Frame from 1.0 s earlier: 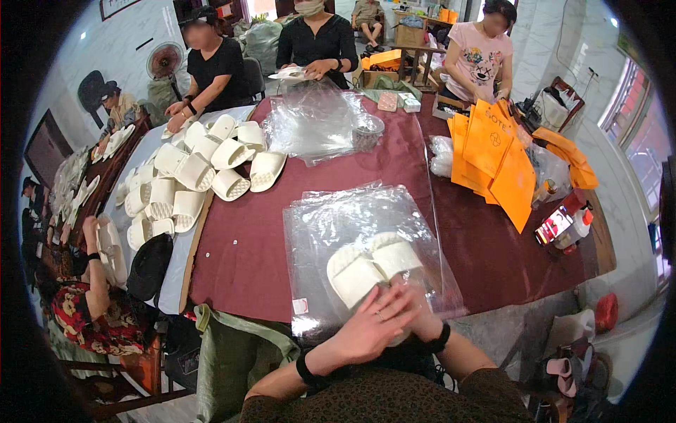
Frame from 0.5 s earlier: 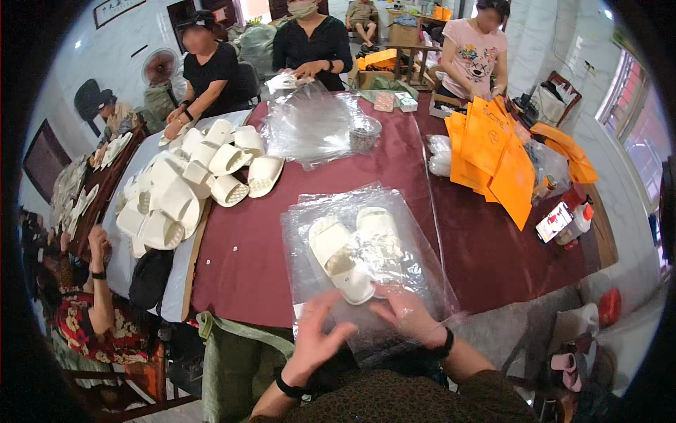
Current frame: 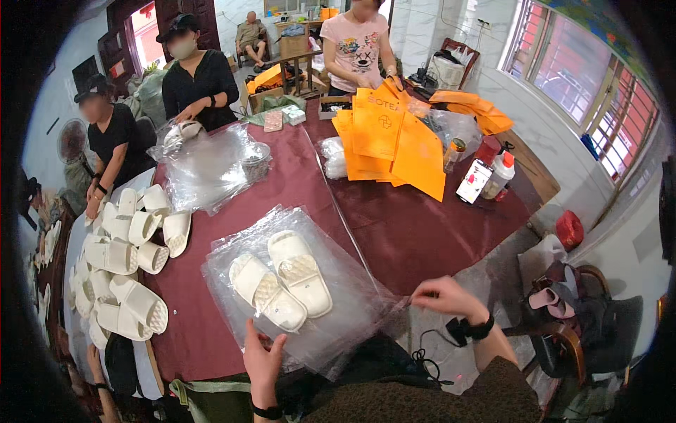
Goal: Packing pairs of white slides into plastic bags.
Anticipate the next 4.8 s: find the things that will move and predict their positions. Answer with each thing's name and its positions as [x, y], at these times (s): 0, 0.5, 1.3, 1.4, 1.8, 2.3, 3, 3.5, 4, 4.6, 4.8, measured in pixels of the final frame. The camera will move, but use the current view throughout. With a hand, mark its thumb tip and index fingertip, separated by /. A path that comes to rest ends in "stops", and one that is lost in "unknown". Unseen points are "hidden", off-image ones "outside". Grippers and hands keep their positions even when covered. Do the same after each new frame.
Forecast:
pair of white slides in a clear plastic bag: [282, 281] [282, 281] [282, 281] [282, 281] [282, 281] [277, 292] [190, 396] [251, 418] hidden hidden hidden
pair of white slides: [131, 309] [131, 309] [131, 309] [131, 309] [131, 309] [131, 309] [131, 309] [131, 309] [131, 309] [157, 324] [162, 333]
left hand: [285, 339]/[249, 321] [282, 342]/[250, 320] [284, 343]/[251, 322] [283, 343]/[251, 322] [267, 337]/[247, 316] [277, 315]/[286, 307] outside/[207, 420] outside/[225, 415] [156, 323]/[122, 311] [159, 315]/[155, 309] [156, 320]/[155, 316]
right hand: [416, 302]/[414, 298] [483, 186]/[501, 167] [485, 178]/[498, 165] [473, 181]/[485, 170] [353, 280]/[354, 256] [325, 307]/[318, 299] [319, 316]/[307, 303] [320, 318]/[306, 305] [321, 320]/[310, 306] stops

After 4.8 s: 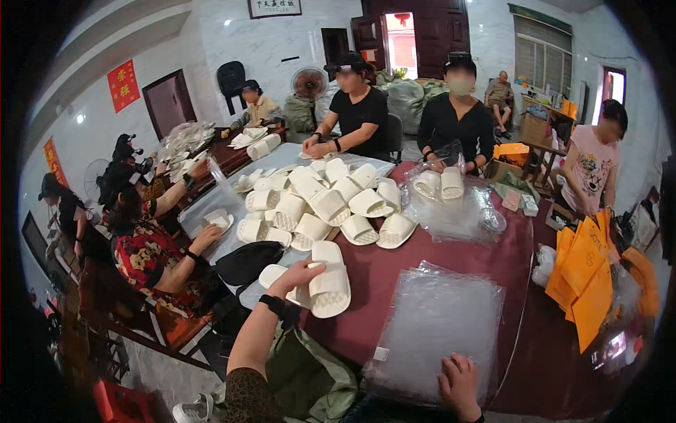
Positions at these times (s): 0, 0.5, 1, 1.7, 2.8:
pair of white slides: [315, 280] [418, 299] [456, 321] [447, 323] [449, 314]
left hand: [324, 270]/[321, 265] [386, 271]/[405, 273] [452, 332]/[440, 311] [409, 354]/[410, 329] [421, 357]/[418, 334]
right hand: [441, 378]/[447, 362] [441, 376]/[446, 361] [434, 376]/[439, 361] [437, 382]/[439, 370] [436, 313]/[453, 318]

